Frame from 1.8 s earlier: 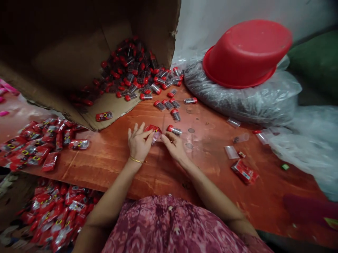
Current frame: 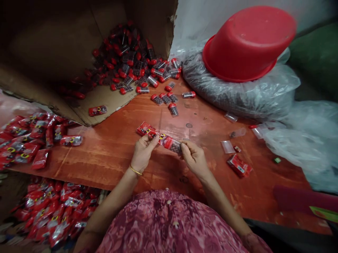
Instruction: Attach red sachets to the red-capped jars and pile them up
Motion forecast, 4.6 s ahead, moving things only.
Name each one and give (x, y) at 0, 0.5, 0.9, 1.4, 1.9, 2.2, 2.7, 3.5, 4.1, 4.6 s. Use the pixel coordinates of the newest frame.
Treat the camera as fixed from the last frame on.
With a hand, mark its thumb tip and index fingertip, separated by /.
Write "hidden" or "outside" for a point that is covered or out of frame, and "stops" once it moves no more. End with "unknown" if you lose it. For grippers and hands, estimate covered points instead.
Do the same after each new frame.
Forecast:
red-capped jar: (173, 145) (166, 140) (160, 141) (98, 142) (70, 156) stops
red-capped jar: (173, 110) (173, 110) (173, 110) (172, 109) (170, 128) (171, 128) (171, 128) (174, 141) (172, 148) (174, 150)
red sachet: (161, 139) (158, 132) (153, 135) (95, 143) (68, 156) stops
red sachet: hidden hidden hidden hidden (147, 130) (148, 131) (154, 137) (151, 134) (156, 138) (158, 137)
left hand: (161, 136)/(160, 136) (166, 136)/(166, 136) (163, 135)/(164, 133) (101, 136)/(109, 134) (151, 133)/(150, 128) (148, 131)/(149, 129) (153, 137)/(156, 142) (152, 133)/(151, 137) (157, 135)/(156, 138) (158, 135)/(159, 137)
right hand: (181, 144)/(175, 147) (175, 143)/(169, 141) (165, 141)/(164, 141) (167, 116)/(168, 113) (172, 133)/(170, 129) (162, 136)/(160, 134) (159, 136)/(160, 145) (173, 143)/(172, 141) (171, 150)/(170, 149) (172, 152)/(171, 151)

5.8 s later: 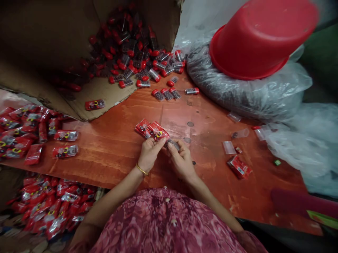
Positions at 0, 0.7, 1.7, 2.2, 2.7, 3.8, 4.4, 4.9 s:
red-capped jar: (170, 143) (160, 134) hidden hidden hidden hidden hidden hidden
red-capped jar: hidden hidden hidden hidden hidden hidden (143, 128) (162, 138)
red sachet: (158, 131) (151, 125) hidden hidden hidden hidden hidden hidden
stack of red sachets: (144, 128) (144, 128) (144, 128) (144, 128) (144, 128) (144, 128) (141, 144) (140, 150)
bunch of red-capped jars: (136, 58) (136, 58) (136, 58) (124, 54) (130, 54) (182, 104) (184, 109) (184, 109)
left hand: (167, 138)/(168, 140) (162, 127)/(163, 135) unknown
right hand: (169, 144)/(168, 144) (166, 137)/(163, 136) (136, 52)/(145, 39) (135, 52)/(145, 31) (137, 51)/(145, 40) unknown

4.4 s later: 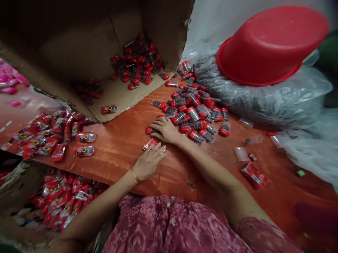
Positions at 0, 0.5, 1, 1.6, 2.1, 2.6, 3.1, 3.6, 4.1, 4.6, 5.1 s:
red-capped jar: (153, 131) (171, 141) (173, 139) (173, 139) (173, 139) (176, 152) (169, 160) (165, 150) (166, 148) (162, 148) (165, 143)
red sachet: hidden hidden (152, 150) (155, 150) (152, 150) (155, 146) (158, 151) (157, 141) (157, 139) (153, 138) (160, 135)
left hand: (160, 160)/(169, 154) (155, 152)/(151, 141) (152, 146)/(151, 142) (156, 149)/(156, 153) (152, 149)/(152, 149) (153, 143)/(154, 145) (162, 148)/(161, 149) (166, 147)/(165, 147) (168, 147)/(171, 149) (166, 142)/(167, 141) (165, 141)/(167, 150)
right hand: (151, 134)/(150, 127) (172, 147)/(170, 137) (157, 151)/(158, 149) (160, 154)/(156, 156) (164, 148)/(161, 150) (181, 155)/(176, 155) (176, 160)/(172, 165) (170, 152)/(166, 153) (171, 152)/(168, 149) (168, 150)/(165, 149) (171, 148)/(168, 150)

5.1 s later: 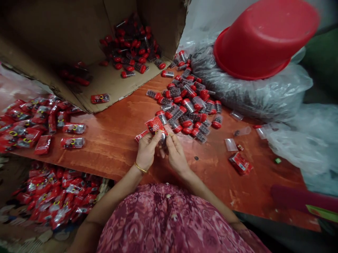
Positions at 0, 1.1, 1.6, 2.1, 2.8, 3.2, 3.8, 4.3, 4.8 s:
red-capped jar: (161, 134) (69, 136) stops
red-capped jar: hidden (176, 136) (180, 136) (180, 136) (184, 142) (187, 143) (183, 153) (186, 157) (182, 153)
red sachet: (155, 126) (66, 136) stops
red sachet: hidden hidden (150, 133) (155, 143) (162, 135) (166, 135) (172, 138) (167, 137) (170, 142)
stack of red sachets: (142, 137) (146, 141) (147, 132) stops
left hand: (161, 131)/(163, 141) (153, 144)/(149, 137) (150, 131)/(149, 128) (157, 143)/(156, 144) (161, 131)/(159, 135) (165, 132)/(162, 136) (175, 139)/(172, 141) (169, 134)/(168, 137) (172, 139)/(171, 139)
right hand: (167, 138)/(163, 141) (184, 141)/(178, 139) (157, 137)/(158, 133) (160, 143)/(158, 150) (174, 146)/(187, 138) (192, 145)/(187, 140) (190, 157)/(183, 152) (195, 156)/(185, 154) (189, 153)/(180, 152)

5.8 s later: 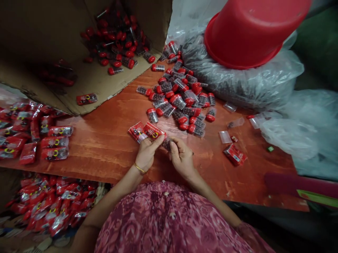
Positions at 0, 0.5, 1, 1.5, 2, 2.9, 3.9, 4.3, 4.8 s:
red-capped jar: (164, 141) (161, 138) (99, 135) (70, 140) stops
red-capped jar: hidden hidden (182, 125) (169, 122) (171, 131) (171, 134) (168, 144) (166, 147) (167, 143)
red sachet: (154, 131) (151, 130) (95, 135) (68, 142) stops
red sachet: hidden hidden hidden hidden (141, 131) (150, 130) (150, 134) (152, 135) (154, 135)
left hand: (165, 135)/(166, 137) (165, 136)/(165, 135) (105, 132)/(112, 132) (146, 136)/(143, 128) (142, 131)/(142, 128) (156, 132)/(155, 135) (152, 131)/(153, 136) (156, 133)/(155, 138) (166, 141)/(164, 138)
right hand: (171, 143)/(165, 138) (169, 144)/(168, 138) (174, 126)/(180, 120) (172, 129)/(170, 124) (164, 132)/(167, 130) (160, 135)/(162, 137) (171, 147)/(165, 136) (170, 150)/(164, 138) (167, 146)/(163, 133)

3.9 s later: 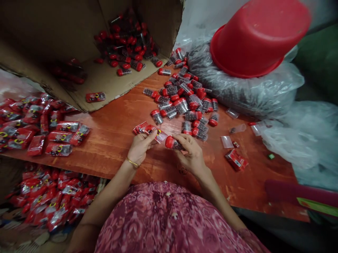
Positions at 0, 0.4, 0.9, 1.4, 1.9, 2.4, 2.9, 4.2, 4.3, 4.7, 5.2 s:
red-capped jar: (174, 143) (172, 147) (173, 142) (167, 136) (160, 135) (157, 133) (152, 135) (64, 133) stops
red sachet: (156, 134) (159, 134) (160, 135) (155, 127) (147, 123) (150, 121) (143, 129) (64, 136) stops
left hand: (159, 130)/(158, 135) (163, 132)/(161, 138) (172, 141)/(169, 138) (166, 134)/(163, 133) (159, 129)/(161, 129) (155, 132)/(162, 134) (154, 132)/(159, 135) (146, 130)/(146, 127) (146, 130)/(146, 127) (150, 135)/(153, 137) (151, 129)/(148, 132)
right hand: (176, 147)/(170, 136) (175, 150)/(169, 138) (172, 146)/(169, 133) (171, 141)/(170, 139) (163, 142)/(163, 138) (161, 140)/(162, 138) (156, 144)/(159, 143) (161, 136)/(161, 131) (154, 135)/(154, 130) (156, 132)/(157, 143) (177, 131)/(170, 126)

